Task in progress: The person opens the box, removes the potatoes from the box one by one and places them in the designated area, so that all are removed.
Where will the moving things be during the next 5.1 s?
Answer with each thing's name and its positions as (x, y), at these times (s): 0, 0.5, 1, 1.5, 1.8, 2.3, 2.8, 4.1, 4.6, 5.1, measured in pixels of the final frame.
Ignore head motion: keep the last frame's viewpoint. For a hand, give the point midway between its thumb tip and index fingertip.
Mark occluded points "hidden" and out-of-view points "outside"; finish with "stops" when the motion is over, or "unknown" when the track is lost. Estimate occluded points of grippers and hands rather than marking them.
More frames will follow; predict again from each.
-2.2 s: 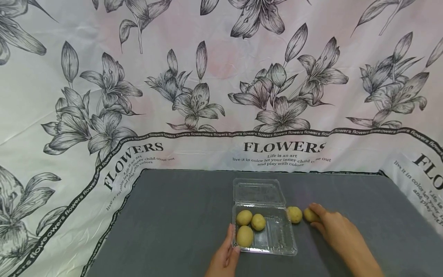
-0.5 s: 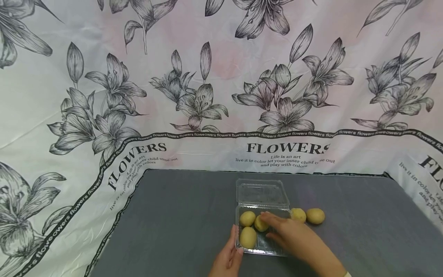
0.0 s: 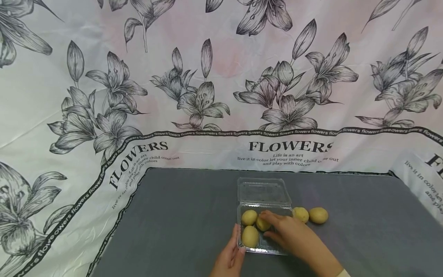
small yellow potato: (264, 222) (263, 225) (263, 225) (263, 225) (263, 225) (263, 225) (263, 226) (267, 223) (272, 220) (278, 217)
left hand: (245, 233) (245, 232) (245, 228) (246, 224) stops
right hand: (265, 224) (264, 228) (263, 227) (263, 227) (263, 227) (262, 226) (263, 227) (267, 223) (272, 220) (277, 218)

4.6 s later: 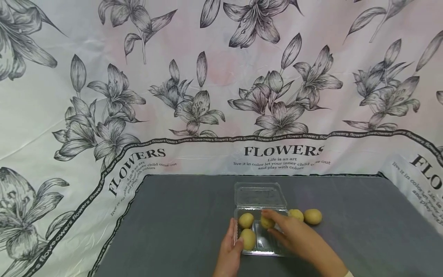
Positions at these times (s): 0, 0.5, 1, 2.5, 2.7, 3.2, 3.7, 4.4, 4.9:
small yellow potato: (267, 221) (273, 218) (276, 216) (282, 213) (284, 213) (288, 212) (292, 211) (295, 212) (299, 212)
right hand: (267, 221) (273, 219) (277, 218) (283, 215) (282, 214) (287, 212) (291, 213) (295, 213) (299, 212)

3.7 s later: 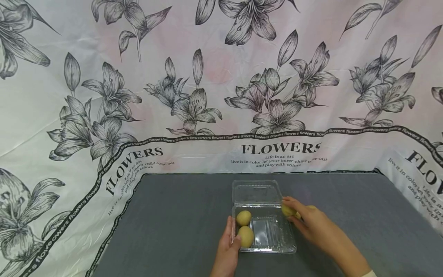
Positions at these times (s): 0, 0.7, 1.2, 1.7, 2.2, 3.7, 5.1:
small yellow potato: (289, 209) (292, 209) (296, 209) (300, 209) (302, 208) (315, 207) (324, 210)
right hand: (288, 210) (292, 210) (297, 209) (300, 210) (302, 208) (314, 206) (325, 209)

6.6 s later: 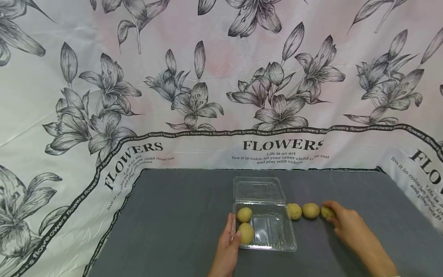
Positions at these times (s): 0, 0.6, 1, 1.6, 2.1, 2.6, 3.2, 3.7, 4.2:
right hand: (327, 209) (327, 210) (326, 211) (325, 209) (299, 205) (280, 213) (265, 223) (258, 229) (252, 231)

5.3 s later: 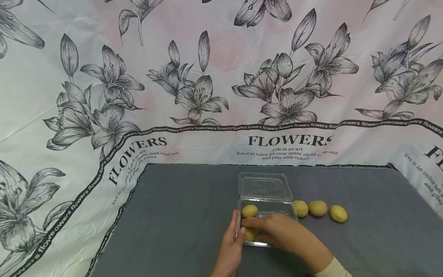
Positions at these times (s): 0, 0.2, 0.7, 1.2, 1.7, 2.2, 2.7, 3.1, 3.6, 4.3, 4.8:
larger yellow potato: (251, 230) (250, 230) (251, 231) (251, 231) (252, 231) (256, 230) (261, 227) (264, 224) (271, 221) (280, 216) (287, 213)
right hand: (253, 232) (251, 232) (250, 232) (251, 232) (254, 231) (259, 230) (264, 224) (268, 223) (273, 221) (282, 215) (289, 212)

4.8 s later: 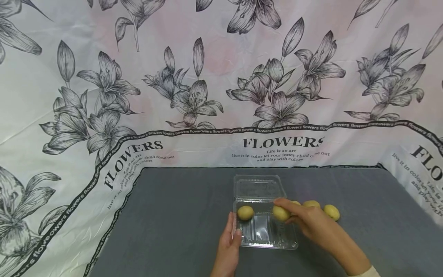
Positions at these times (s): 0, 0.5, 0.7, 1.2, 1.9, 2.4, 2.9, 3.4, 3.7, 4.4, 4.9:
larger yellow potato: (281, 212) (287, 212) (289, 212) (295, 212) (301, 216) (304, 221) (306, 225) (307, 229) (307, 230) (306, 231) (308, 233)
right hand: (283, 212) (288, 211) (289, 211) (294, 211) (304, 216) (306, 221) (307, 225) (308, 228) (307, 227) (307, 230) (304, 224)

